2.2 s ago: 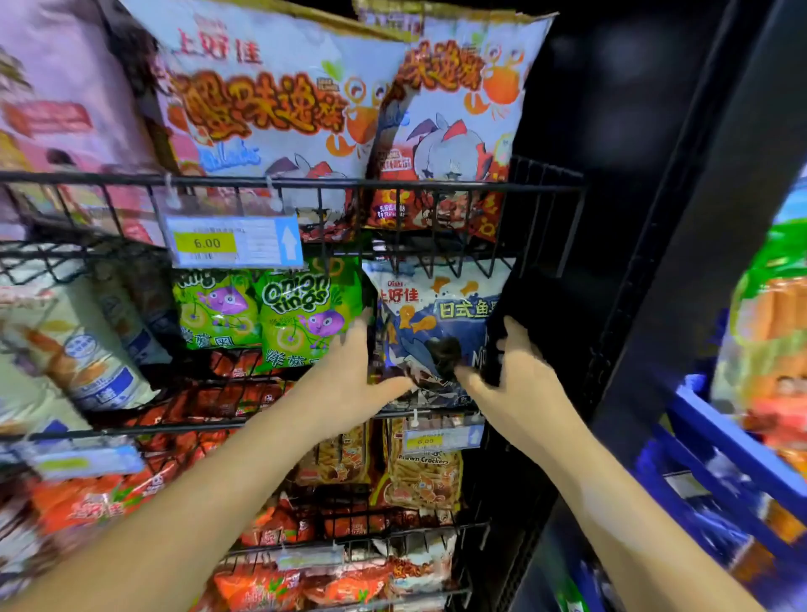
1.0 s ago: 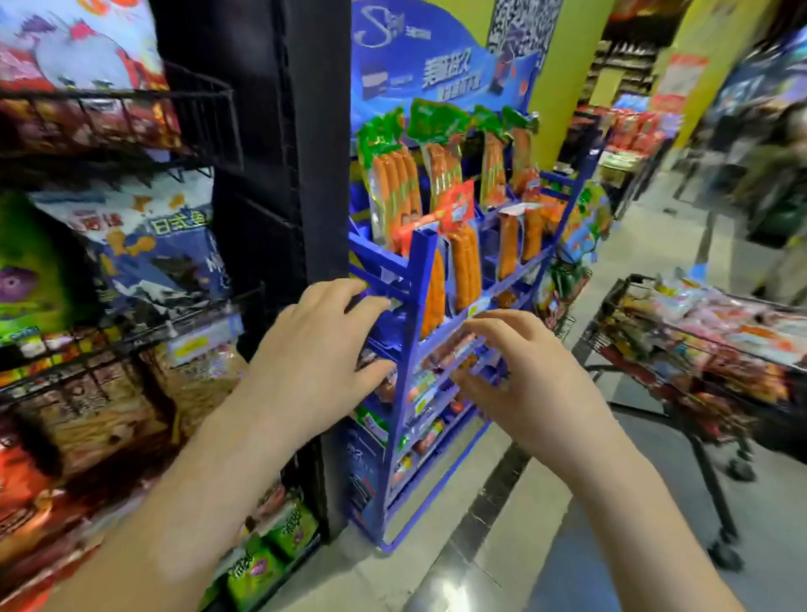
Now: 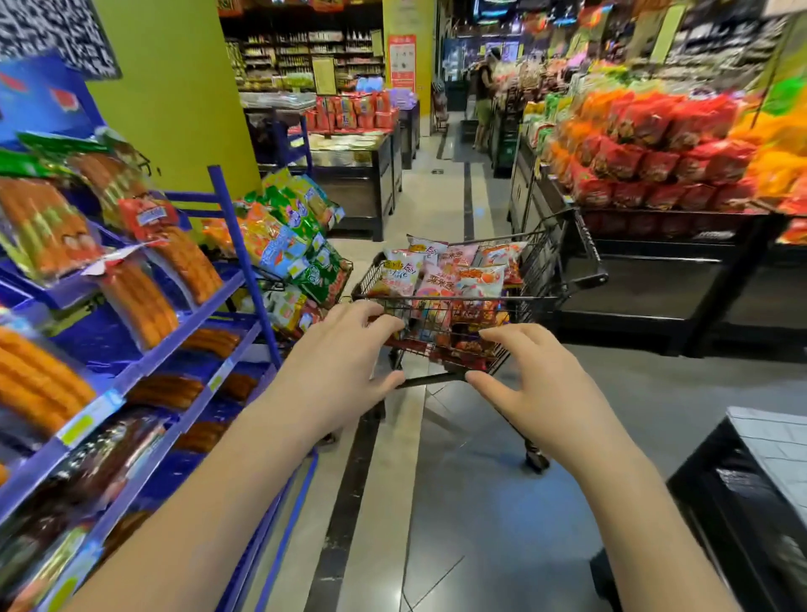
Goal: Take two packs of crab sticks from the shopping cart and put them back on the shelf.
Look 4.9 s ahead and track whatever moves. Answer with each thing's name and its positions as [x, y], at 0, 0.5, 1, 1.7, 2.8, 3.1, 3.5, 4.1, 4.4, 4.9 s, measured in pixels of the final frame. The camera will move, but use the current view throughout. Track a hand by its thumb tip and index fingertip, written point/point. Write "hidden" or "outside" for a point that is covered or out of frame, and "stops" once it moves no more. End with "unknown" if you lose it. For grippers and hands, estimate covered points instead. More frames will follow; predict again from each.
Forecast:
white and orange crab snack bag: [478, 297] [478, 297] [478, 297] [478, 297] [486, 282] [506, 266] [520, 257] [530, 235] [528, 221] [495, 217]
white and orange crab snack bag: [501, 261] [501, 261] [501, 261] [501, 261] [501, 261] [501, 261] [496, 262] [498, 250] [481, 231] [441, 215]
left hand: [410, 368]/[406, 312] [440, 283]/[438, 253] [451, 250]/[452, 229] [471, 261]/[468, 251] [457, 262]/[456, 256] [474, 255]/[471, 249] [499, 251]/[478, 263] [499, 246]/[486, 251] [480, 225]/[465, 224] [443, 207]/[428, 212]
right hand: [469, 370]/[477, 326] [480, 289]/[489, 267] [477, 255]/[487, 243] [487, 271]/[495, 263] [480, 279]/[499, 278] [501, 263]/[520, 260] [513, 251]/[532, 248] [526, 228]/[544, 228] [525, 209]/[542, 215] [495, 204]/[505, 211]

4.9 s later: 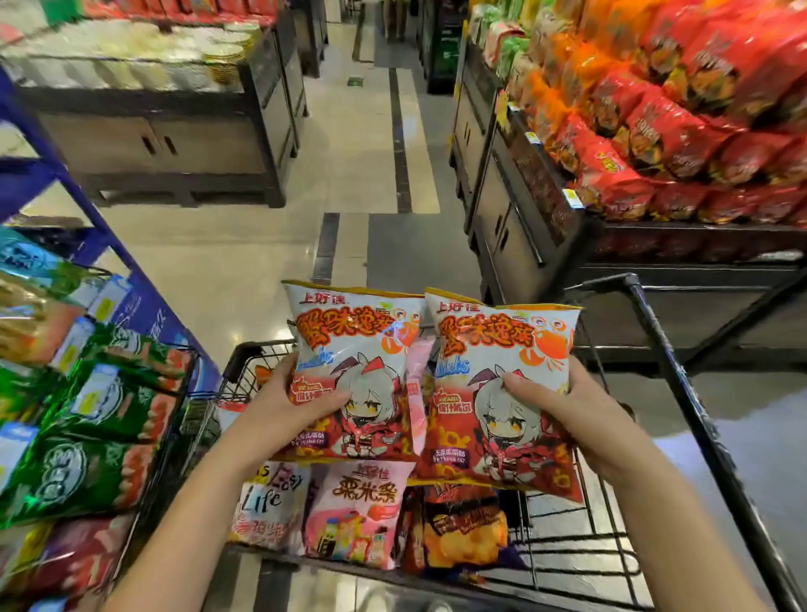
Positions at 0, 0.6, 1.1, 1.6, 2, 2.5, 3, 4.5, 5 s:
white and orange crab snack bag: [501, 394] [396, 427] outside hidden hidden hidden hidden hidden hidden
white and orange crab snack bag: [353, 372] [253, 511] outside hidden hidden hidden hidden hidden hidden
left hand: [352, 392]/[316, 351] [264, 527]/[200, 502] outside unknown
right hand: [507, 383]/[519, 353] [404, 403]/[392, 374] outside unknown

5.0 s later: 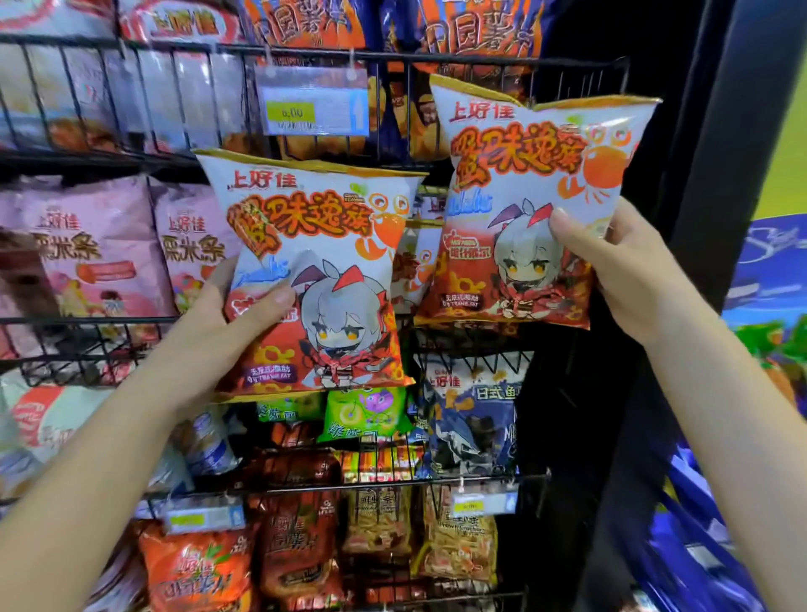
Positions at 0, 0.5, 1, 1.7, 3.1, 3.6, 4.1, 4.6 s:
white and orange crab snack bag: [523, 208] [494, 244] [488, 273] [493, 273] [499, 269] stops
white and orange crab snack bag: [311, 278] [309, 288] [317, 291] [352, 264] [360, 268] stops
left hand: [293, 296]/[266, 250] [275, 306]/[247, 248] [286, 306]/[266, 255] [339, 287]/[300, 244] [343, 277]/[303, 230] [351, 283]/[297, 237] [333, 304]/[293, 241] [455, 444]/[463, 365]
right hand: [552, 213]/[552, 199] [510, 253]/[525, 226] [500, 275]/[497, 261] [503, 290]/[537, 260] [398, 278]/[410, 270] [409, 285]/[420, 280] [396, 293]/[420, 268] [523, 461]/[534, 386]

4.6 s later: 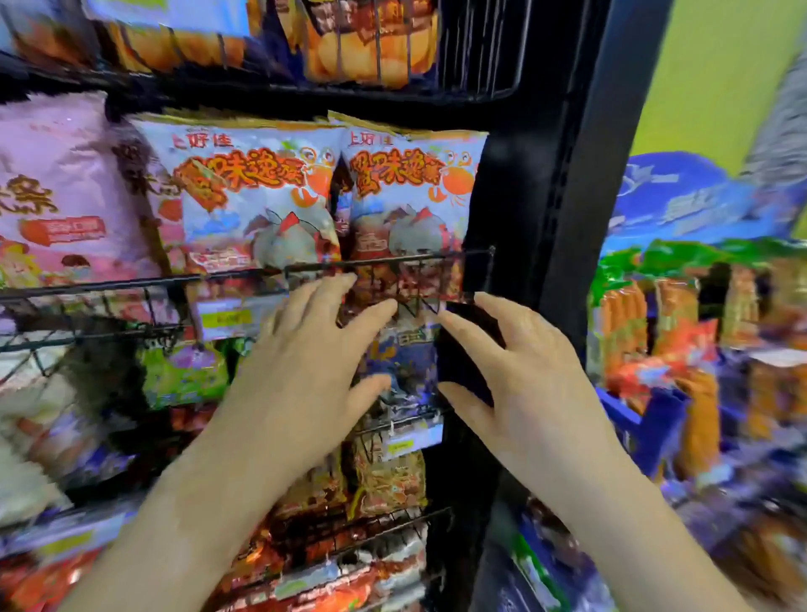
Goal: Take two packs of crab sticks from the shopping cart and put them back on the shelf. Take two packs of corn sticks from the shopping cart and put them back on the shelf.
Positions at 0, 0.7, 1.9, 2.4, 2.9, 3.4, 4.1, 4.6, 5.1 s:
left hand: [385, 388]/[384, 308] outside outside outside outside outside outside outside outside
right hand: [450, 392]/[455, 320] outside outside outside outside outside outside outside outside

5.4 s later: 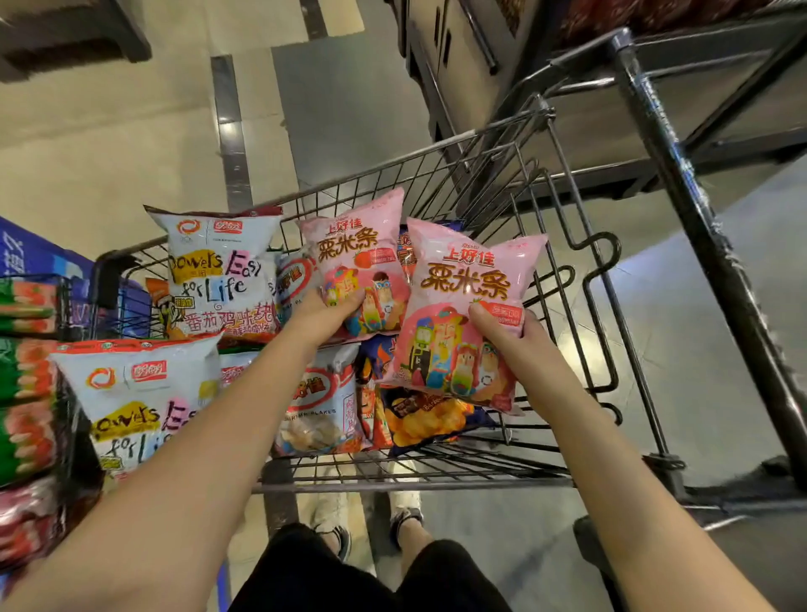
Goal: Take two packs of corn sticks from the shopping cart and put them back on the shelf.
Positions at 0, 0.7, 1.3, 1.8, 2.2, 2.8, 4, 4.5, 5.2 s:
pink corn stick bag: [464, 315] [459, 305] [294, 250] [140, 340] outside hidden hidden hidden hidden
pink corn stick bag: [357, 268] [301, 259] [16, 296] outside outside hidden hidden hidden hidden
left hand: [367, 282]/[337, 285] [306, 306]/[281, 271] outside outside unknown
right hand: [470, 310]/[472, 304] [497, 277]/[473, 288] [311, 205]/[324, 216] [115, 284]/[138, 292] outside unknown

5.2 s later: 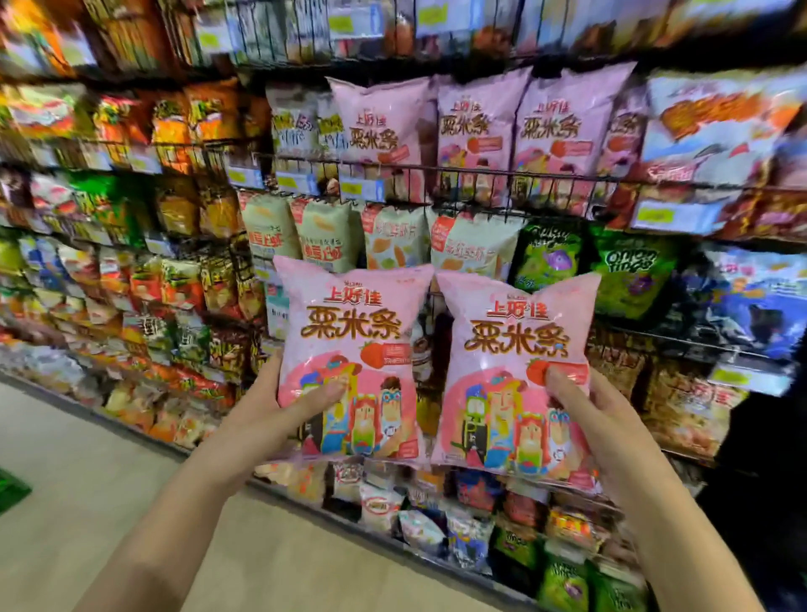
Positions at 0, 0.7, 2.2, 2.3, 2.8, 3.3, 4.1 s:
pink corn stick bag: [517, 376] [559, 187] [590, 123] [591, 126] [581, 153] [580, 147] [591, 144]
pink corn stick bag: [352, 362] [420, 171] [439, 122] [441, 123] [453, 133] [454, 132] [454, 81]
left hand: [339, 383]/[322, 343] [413, 184]/[398, 164] [431, 147]/[419, 125] [432, 148]/[422, 126] [443, 156]/[430, 125] [443, 155]/[427, 122] [426, 106]/[429, 90]
right hand: [554, 374]/[538, 361] [577, 174]/[575, 176] [597, 134]/[604, 120] [596, 137]/[604, 124] [583, 159]/[582, 153] [584, 163]/[606, 146] [477, 111]/[489, 82]

